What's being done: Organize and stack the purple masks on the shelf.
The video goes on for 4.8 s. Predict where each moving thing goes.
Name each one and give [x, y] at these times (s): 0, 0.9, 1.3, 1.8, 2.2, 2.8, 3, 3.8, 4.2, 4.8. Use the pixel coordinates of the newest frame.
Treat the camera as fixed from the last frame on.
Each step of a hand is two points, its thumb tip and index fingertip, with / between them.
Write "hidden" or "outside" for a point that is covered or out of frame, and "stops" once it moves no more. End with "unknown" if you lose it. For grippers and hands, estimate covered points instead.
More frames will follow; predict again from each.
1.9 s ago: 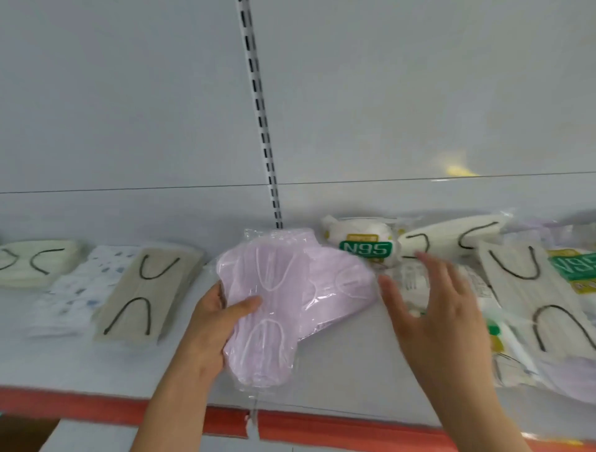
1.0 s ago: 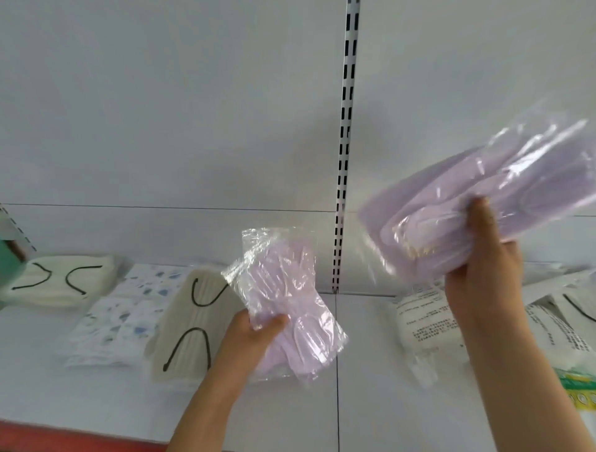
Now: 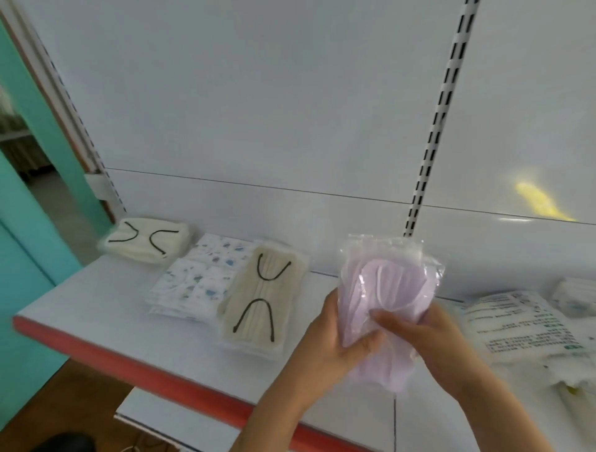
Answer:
stack of purple masks: [386, 312] [342, 318] [311, 318] stops
bunch of purple masks: [386, 308] [342, 316] [312, 318] stops
stack of purple masks: outside outside outside outside outside outside outside [410, 279] [444, 274] [453, 285]
left hand: [389, 329]/[359, 280] [295, 305]/[297, 240] [495, 384]/[508, 354] outside outside outside outside [394, 304]/[380, 280] [427, 309]/[404, 286] [445, 311]/[422, 280]
right hand: [376, 316]/[371, 296] [351, 299]/[362, 296] outside outside outside outside outside [410, 295]/[414, 292] [441, 289]/[427, 286] [563, 290]/[559, 303]

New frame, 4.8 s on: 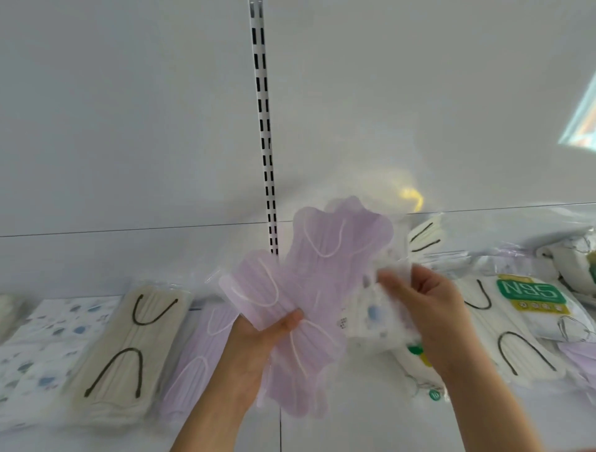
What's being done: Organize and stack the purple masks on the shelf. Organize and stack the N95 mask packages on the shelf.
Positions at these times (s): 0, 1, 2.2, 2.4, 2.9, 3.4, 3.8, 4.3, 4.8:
stack of purple masks: [307, 294] [288, 298] [216, 333] [208, 337] [191, 348] stops
N95 mask package: [361, 313] [361, 313] [361, 313] [361, 313] [361, 313] [361, 313] [355, 310] [291, 301] [251, 367]
N95 mask package: [420, 306] [420, 306] [420, 306] [420, 306] [420, 306] [420, 306] [420, 306] [410, 304] [302, 323]
blue-patterned mask packet: [377, 303] hidden [360, 326] [360, 326] [360, 326] [424, 303] [498, 334] stops
left hand: [303, 320]/[287, 293] [287, 344]/[265, 310] [204, 353]/[198, 325] [146, 334]/[140, 309] [155, 331]/[143, 310] [332, 326]/[332, 303] [376, 353]/[355, 290] [289, 295]/[289, 287] [245, 324]/[253, 334]
right hand: [381, 276]/[381, 287] [308, 267]/[309, 240] [230, 291]/[229, 285] [220, 303]/[229, 304] [230, 320]/[266, 275] [446, 308]/[446, 313] [513, 308]/[545, 298] [421, 293]/[423, 287] [323, 288]/[315, 306]

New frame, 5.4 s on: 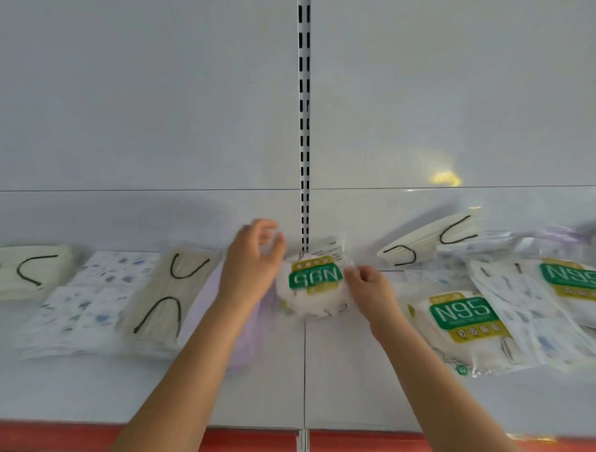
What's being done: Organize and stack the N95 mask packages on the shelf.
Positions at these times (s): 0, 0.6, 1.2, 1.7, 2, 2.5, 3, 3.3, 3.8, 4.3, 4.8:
N95 mask package: [468, 324] [448, 303] [319, 350] [307, 350] stops
blue-patterned mask packet: [526, 312] [526, 312] [526, 312] [523, 301] outside outside [513, 311] [487, 329] [506, 345] [516, 328] [518, 297]
stack of blue-patterned masks: [438, 280] [438, 280] [438, 280] [438, 280] [455, 295] [480, 317] [398, 337] [406, 352] [406, 352] [412, 345] [447, 305]
cream mask with black loops: [433, 240] [433, 240] [433, 240] [433, 240] [433, 240] [433, 240] [433, 240] [459, 235] outside outside outside
cream mask with black loops: hidden hidden hidden [511, 296] [525, 298] outside stops
left hand: [280, 233]/[278, 227] [392, 300]/[395, 292] [320, 342]/[317, 304] [498, 298]/[491, 313] [482, 286]/[489, 302] [502, 336]/[447, 271] [405, 308]/[378, 281] [437, 252]/[422, 232] [544, 245]/[538, 253] [428, 329]/[393, 311] [465, 310]/[458, 293]
right hand: [347, 266]/[345, 278] [448, 293]/[450, 293] [428, 319]/[462, 280] [481, 325]/[479, 319] [553, 318]/[566, 357] [577, 311]/[559, 287] [508, 326]/[484, 296] [488, 354]/[462, 326] [504, 376]/[473, 343] [503, 350]/[484, 320] [501, 338]/[472, 282]

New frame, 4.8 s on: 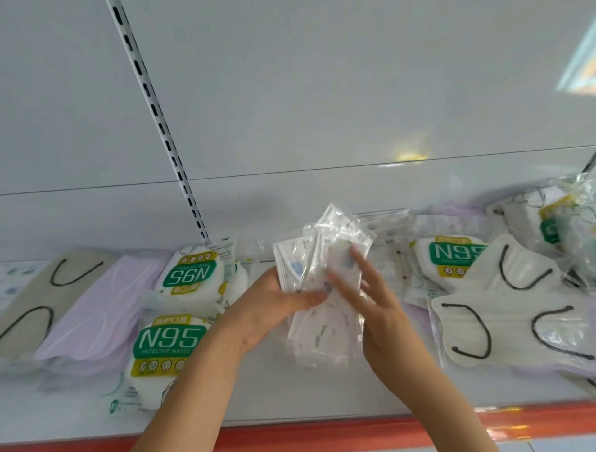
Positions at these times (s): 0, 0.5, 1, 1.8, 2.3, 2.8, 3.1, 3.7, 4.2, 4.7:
stack of blue-patterned masks: [321, 289] [328, 295] [277, 299] [310, 290] [300, 298] [296, 309] [292, 307] [310, 315] [324, 311] [318, 300]
left hand: [327, 292]/[329, 275] [318, 317]/[300, 273] [286, 299]/[273, 276] [320, 292]/[314, 272] [307, 293]/[296, 272] [298, 291]/[290, 284] [285, 272]/[296, 273] [312, 306]/[317, 295] [327, 299]/[325, 286] [299, 276]/[321, 277]
right hand: [375, 317]/[334, 263] [334, 276]/[334, 261] [366, 250]/[362, 222] [315, 261]/[308, 244] [347, 248]/[341, 234] [381, 236]/[382, 242] [342, 238]/[326, 239] [432, 324]/[450, 297] [431, 254]/[428, 256] [361, 312]/[343, 313]

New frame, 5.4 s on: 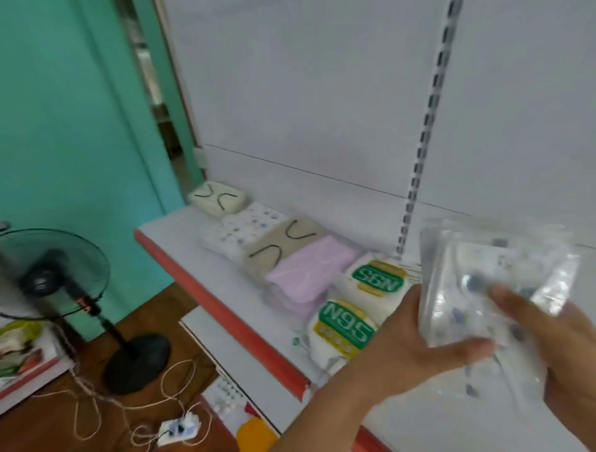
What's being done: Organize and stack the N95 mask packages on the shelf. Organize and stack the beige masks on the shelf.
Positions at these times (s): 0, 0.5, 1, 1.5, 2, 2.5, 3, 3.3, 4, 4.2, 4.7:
N95 mask package: hidden hidden hidden hidden hidden outside [450, 260] [348, 307] hidden hidden hidden
stack of blue-patterned masks: [494, 308] [226, 221] [205, 264] [180, 242] [189, 245] [198, 249] [210, 253] [210, 253] hidden hidden hidden
left hand: [477, 341]/[450, 287] [227, 229]/[229, 218] [194, 242]/[192, 230] [175, 200]/[179, 197] [441, 344]/[461, 329] outside [334, 241]/[352, 252] [334, 306]/[341, 292] outside outside outside
right hand: [485, 298]/[466, 278] [224, 215]/[229, 217] [192, 248]/[208, 232] [185, 245]/[206, 225] outside outside [445, 321]/[465, 268] [324, 352]/[353, 317] outside outside outside

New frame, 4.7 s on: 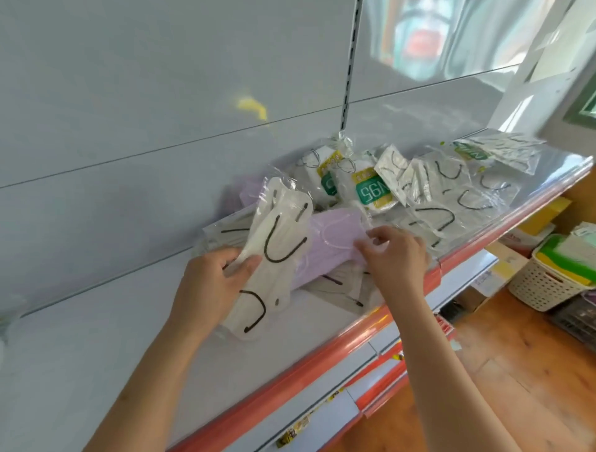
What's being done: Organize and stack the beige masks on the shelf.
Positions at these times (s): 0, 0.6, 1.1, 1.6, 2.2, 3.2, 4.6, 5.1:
cream mask with black loops: [268, 261] [145, 231] [317, 238] [313, 212] [316, 242] hidden hidden hidden
cream mask with black loops: [272, 247] [140, 225] [340, 218] [348, 188] [349, 218] hidden hidden hidden
purple mask packet: [326, 242] [170, 304] [170, 304] [170, 304] [170, 304] hidden hidden hidden
stack of cream masks with black loops: [405, 177] [405, 177] [405, 177] [320, 206] [307, 227] [136, 298] hidden hidden
left hand: [252, 254]/[249, 265] [149, 231]/[156, 233] [304, 226]/[304, 223] [304, 193]/[331, 206] [318, 229]/[311, 217] [120, 333]/[81, 295] unknown
right hand: [358, 234]/[369, 228] [310, 240]/[309, 226] [397, 207]/[427, 182] [345, 244]/[323, 231] [429, 183]/[426, 188] [102, 322]/[122, 243] unknown

